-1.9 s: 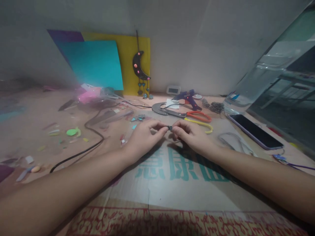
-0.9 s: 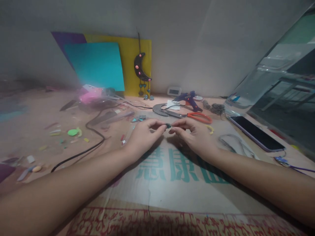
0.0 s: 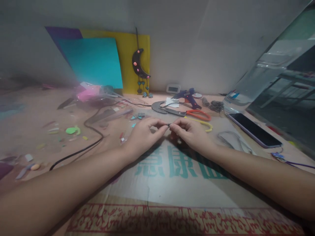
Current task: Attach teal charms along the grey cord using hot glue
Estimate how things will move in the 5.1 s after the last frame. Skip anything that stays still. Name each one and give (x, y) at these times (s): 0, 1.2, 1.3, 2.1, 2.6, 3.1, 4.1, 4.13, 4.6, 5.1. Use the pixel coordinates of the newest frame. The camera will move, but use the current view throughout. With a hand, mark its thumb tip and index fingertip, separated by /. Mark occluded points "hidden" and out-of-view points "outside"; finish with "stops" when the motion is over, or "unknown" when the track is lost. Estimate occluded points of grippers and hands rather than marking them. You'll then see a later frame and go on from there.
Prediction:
right hand: (169, 125)/(172, 132) (173, 124)/(172, 119) (172, 125)/(172, 119) (169, 125)/(172, 131) (168, 126)/(173, 127) (169, 127)/(174, 129) (169, 126)/(174, 128) (169, 126)/(174, 128) (169, 128)/(171, 128) (170, 128)/(175, 128)

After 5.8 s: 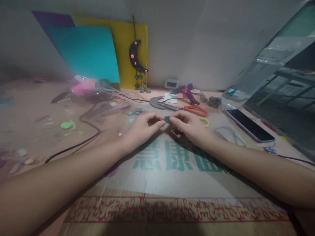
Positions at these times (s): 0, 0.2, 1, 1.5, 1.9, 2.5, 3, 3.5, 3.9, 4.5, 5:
left hand: (165, 122)/(165, 123) (162, 122)/(164, 119) (160, 124)/(162, 122) (157, 124)/(159, 124) (160, 124)/(162, 121) (160, 125)/(162, 122) (159, 122)/(162, 121) (166, 123)/(165, 126) stops
right hand: (169, 118)/(171, 122) (171, 116)/(173, 121) (169, 119)/(171, 123) (168, 120)/(170, 124) (168, 120)/(170, 124) (168, 120)/(170, 124) (168, 120)/(170, 124) (168, 120)/(170, 123) (167, 122)/(168, 123) stops

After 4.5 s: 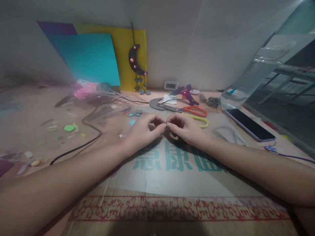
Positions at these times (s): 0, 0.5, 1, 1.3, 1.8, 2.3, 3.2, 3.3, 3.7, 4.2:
dark blue hot glue gun: (186, 92) (186, 92) (186, 92) (186, 92) (186, 92) (186, 92) (186, 92) (186, 91) (186, 88) (200, 93)
left hand: (164, 125)/(164, 126) (164, 124)/(163, 127) (164, 124)/(164, 127) (162, 120)/(161, 124) (161, 120)/(160, 123) (165, 122)/(162, 125) (163, 122)/(161, 125) (163, 122)/(161, 125) (163, 122)/(162, 125) (162, 118)/(159, 124)
right hand: (167, 125)/(168, 126) (165, 125)/(167, 126) (168, 119)/(170, 123) (163, 128)/(166, 117) (169, 118)/(166, 116) (166, 122)/(167, 127) (189, 104)/(192, 95) (186, 100)/(190, 94) (185, 97)/(186, 96) (190, 102)/(188, 106)

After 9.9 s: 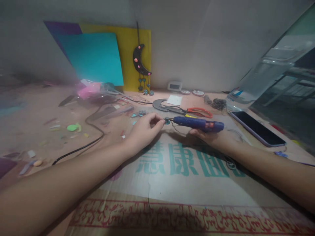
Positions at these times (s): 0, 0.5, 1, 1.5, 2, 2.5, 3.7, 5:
dark blue hot glue gun: (201, 125) (201, 125) (213, 85) (188, 91) stops
right hand: (188, 131)/(190, 121) (188, 130)/(191, 123) (201, 92)/(197, 94) (184, 94)/(187, 95) (184, 105)/(183, 100) (170, 120)/(171, 119) (173, 120)/(172, 124) (171, 120)/(174, 124)

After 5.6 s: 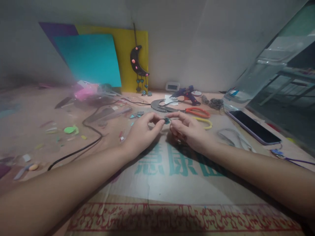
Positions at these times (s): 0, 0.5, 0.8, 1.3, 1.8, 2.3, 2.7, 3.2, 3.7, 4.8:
right hand: (170, 121)/(168, 118) (172, 117)/(174, 124) (171, 121)/(173, 121) (172, 119)/(173, 122) (170, 122)/(174, 124) (169, 121)/(170, 123) (169, 121)/(172, 122) (168, 126)/(171, 124) (168, 124)/(172, 125) (166, 125)/(171, 127)

